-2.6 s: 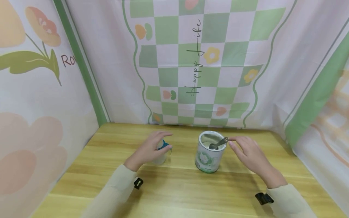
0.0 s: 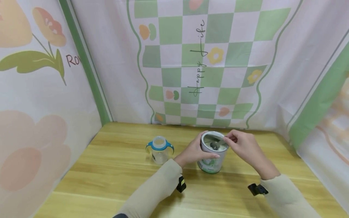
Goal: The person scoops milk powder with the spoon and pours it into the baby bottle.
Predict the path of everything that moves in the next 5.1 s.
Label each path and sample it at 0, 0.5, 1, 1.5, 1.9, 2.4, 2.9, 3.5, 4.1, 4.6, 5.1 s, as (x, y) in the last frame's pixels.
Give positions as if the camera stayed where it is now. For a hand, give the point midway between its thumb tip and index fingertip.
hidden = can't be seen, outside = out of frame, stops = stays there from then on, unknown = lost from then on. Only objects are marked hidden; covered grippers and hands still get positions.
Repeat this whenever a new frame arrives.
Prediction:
small metal measuring spoon: (218, 144) (214, 144) (211, 145) (212, 145) (215, 143) (218, 142) (220, 141) (221, 139) (222, 139) (222, 138) (220, 135)
right hand: (231, 140) (224, 142) (219, 146) (222, 142) (226, 139) (232, 136) (235, 136) (240, 135) (242, 135) (242, 133) (239, 131)

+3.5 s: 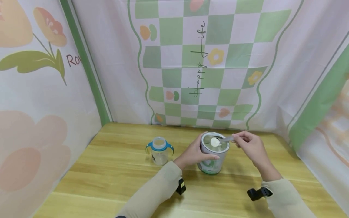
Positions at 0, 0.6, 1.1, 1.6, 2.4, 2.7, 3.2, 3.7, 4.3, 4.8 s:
small metal measuring spoon: (221, 140) (222, 140) (222, 139) (220, 136) (211, 133) (203, 132) (188, 131) (174, 132) (166, 133) (164, 135)
left hand: (221, 143) (221, 144) (220, 143) (218, 141) (206, 136) (197, 131) (182, 129) (171, 136) (169, 143) (168, 143)
right hand: (241, 136) (242, 136) (242, 134) (239, 132) (230, 129) (222, 127) (207, 126) (192, 126) (183, 127) (181, 130)

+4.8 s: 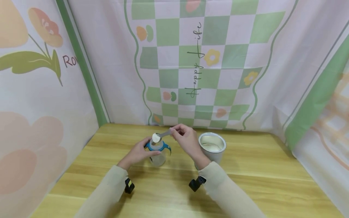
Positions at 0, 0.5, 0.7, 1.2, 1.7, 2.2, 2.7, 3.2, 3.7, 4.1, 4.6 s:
small metal measuring spoon: (161, 136) (160, 139) (159, 140) (160, 142) (160, 143) (160, 143) (160, 142) (161, 140) (165, 138) (172, 136) (183, 134)
right hand: (177, 130) (174, 134) (173, 136) (172, 142) (172, 147) (174, 149) (174, 148) (176, 141) (182, 135) (189, 132) (200, 131)

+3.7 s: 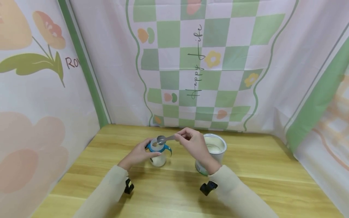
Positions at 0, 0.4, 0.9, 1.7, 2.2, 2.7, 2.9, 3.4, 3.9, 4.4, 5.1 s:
small metal measuring spoon: (166, 139) (172, 137) (184, 135) (207, 134) (214, 140) (216, 144) (215, 145) (213, 145) (209, 145) stops
left hand: (166, 145) (166, 145) (167, 146) (178, 138) (191, 139) (205, 143) (210, 144) (218, 145) stops
right hand: (182, 136) (189, 133) (201, 132) (225, 131) (231, 135) (229, 140) (228, 141) (226, 141) (221, 142) (216, 146) (215, 145)

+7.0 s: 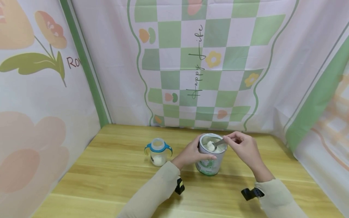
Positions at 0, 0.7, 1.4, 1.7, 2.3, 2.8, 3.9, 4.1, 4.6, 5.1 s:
small metal measuring spoon: (216, 144) (218, 143) (221, 143) (221, 142) (220, 140) (218, 138) (198, 133) (192, 133) (178, 133) (168, 135)
left hand: (220, 145) (220, 145) (220, 145) (218, 144) (221, 145) (212, 141) (186, 134) (180, 135) (169, 140) (169, 144)
right hand: (232, 139) (237, 137) (240, 138) (240, 137) (239, 135) (237, 133) (217, 127) (211, 127) (196, 128) (187, 129)

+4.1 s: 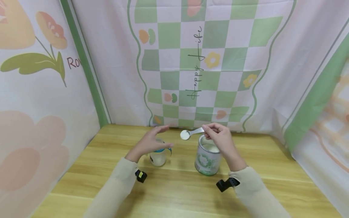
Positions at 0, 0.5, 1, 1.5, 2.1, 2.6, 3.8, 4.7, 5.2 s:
small metal measuring spoon: (191, 133) (177, 133) (167, 135) (163, 137) (161, 140) (160, 142) (159, 143) (161, 142) (162, 140)
left hand: (179, 135) (169, 140) (168, 144) stops
right hand: (210, 127) (195, 128) (186, 130) (180, 132) (177, 137) (173, 143) (173, 150) (174, 146) (178, 139)

